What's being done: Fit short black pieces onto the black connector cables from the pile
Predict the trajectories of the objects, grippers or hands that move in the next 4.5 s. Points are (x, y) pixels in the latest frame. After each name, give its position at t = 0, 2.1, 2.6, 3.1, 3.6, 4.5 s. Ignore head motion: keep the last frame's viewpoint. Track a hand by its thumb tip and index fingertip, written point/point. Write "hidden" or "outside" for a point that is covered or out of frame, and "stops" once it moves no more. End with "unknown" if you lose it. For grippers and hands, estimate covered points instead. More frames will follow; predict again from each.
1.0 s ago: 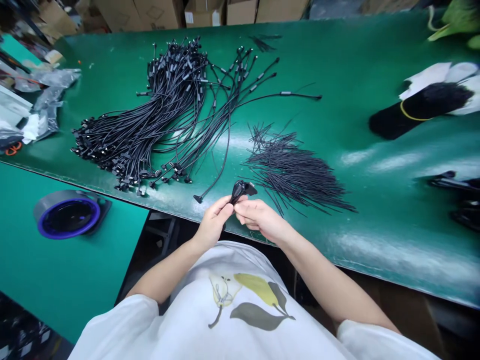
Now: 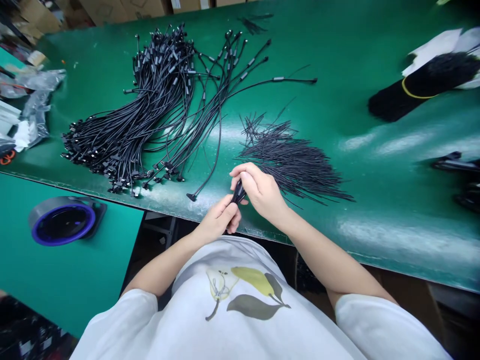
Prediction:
black connector cable: (221, 127) (231, 132) (184, 137) (119, 133) (123, 93) (198, 168)
left hand: (237, 204)/(243, 209) (237, 181)/(234, 193) (125, 205)/(134, 220) (96, 225)/(113, 241) (106, 207)/(127, 206) (165, 185)/(173, 177)
right hand: (241, 174)/(232, 177) (330, 167)/(335, 130) (243, 96)/(238, 98) (176, 123)/(170, 109) (157, 159)/(161, 158) (231, 215)/(239, 219)

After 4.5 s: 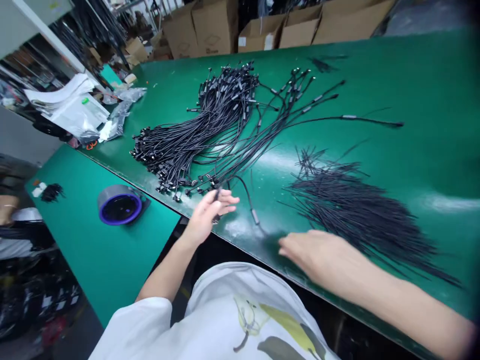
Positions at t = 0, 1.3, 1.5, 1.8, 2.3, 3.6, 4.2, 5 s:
black connector cable: (245, 188) (282, 263) (285, 260) (293, 272) (298, 271) (287, 277) (310, 246) (306, 236)
left hand: (223, 199)/(229, 193) (286, 283)/(283, 292) (290, 275)/(288, 289) (291, 267)/(293, 282) (302, 267)/(303, 279) (290, 281)/(276, 289) (307, 255)/(296, 265) (300, 244)/(304, 241)
right hand: (283, 249)/(289, 256) (285, 238)/(260, 228) (275, 235)/(265, 233) (285, 219)/(280, 222) (290, 218)/(284, 225) (294, 290)/(294, 285) (419, 247)/(412, 243) (298, 252)/(294, 251)

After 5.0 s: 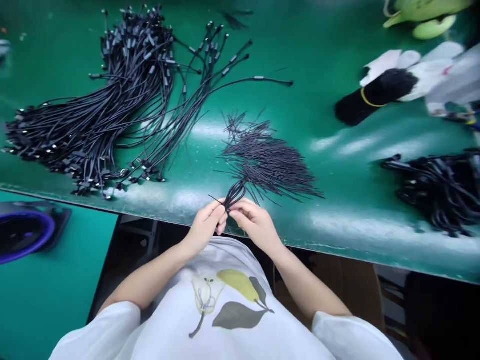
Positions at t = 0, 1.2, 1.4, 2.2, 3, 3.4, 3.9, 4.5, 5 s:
black connector cable: (233, 197) hidden hidden (209, 190) (220, 191) (312, 171) hidden hidden hidden
black connector cable: hidden hidden hidden hidden hidden hidden hidden (186, 112) (44, 44)

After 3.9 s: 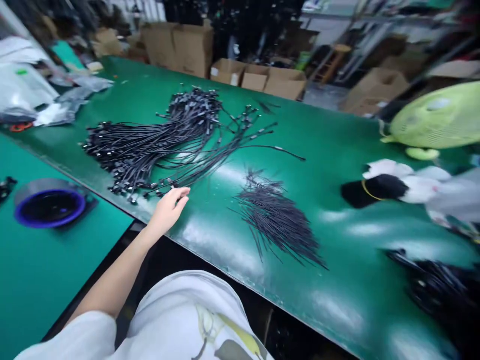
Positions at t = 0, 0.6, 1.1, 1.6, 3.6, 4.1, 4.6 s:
black connector cable: hidden (226, 162) (172, 115) (202, 206) (218, 235) (221, 243) (234, 247)
left hand: (186, 197)/(190, 190) (209, 194)/(219, 192) (113, 191)/(123, 193) (169, 195)/(176, 193) (222, 253)/(225, 254) (227, 250)/(223, 257) (233, 244)/(230, 256)

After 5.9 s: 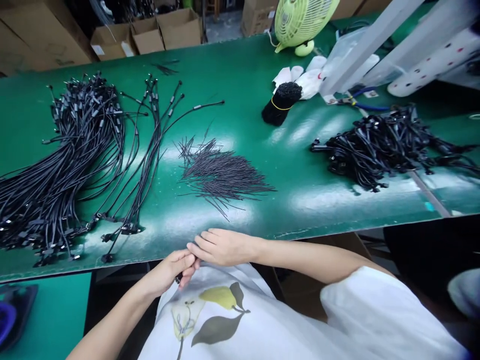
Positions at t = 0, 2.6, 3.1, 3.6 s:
black connector cable: (182, 272) hidden hidden (154, 240)

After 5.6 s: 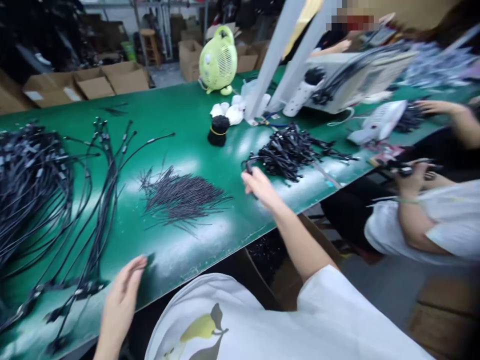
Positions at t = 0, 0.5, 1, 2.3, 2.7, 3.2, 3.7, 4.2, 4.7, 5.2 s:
black connector cable: hidden hidden (77, 204) (54, 321) (87, 283) (80, 295) (72, 286) (117, 280) (124, 284) (120, 288)
left hand: (139, 273)/(141, 260) (84, 284)/(80, 269) (61, 257)/(65, 253) (8, 358)/(29, 340) outside/(58, 356) (85, 318)/(108, 302) (65, 311)/(96, 296) (127, 295)/(139, 298) (130, 289)/(148, 282) (129, 292)/(147, 287)

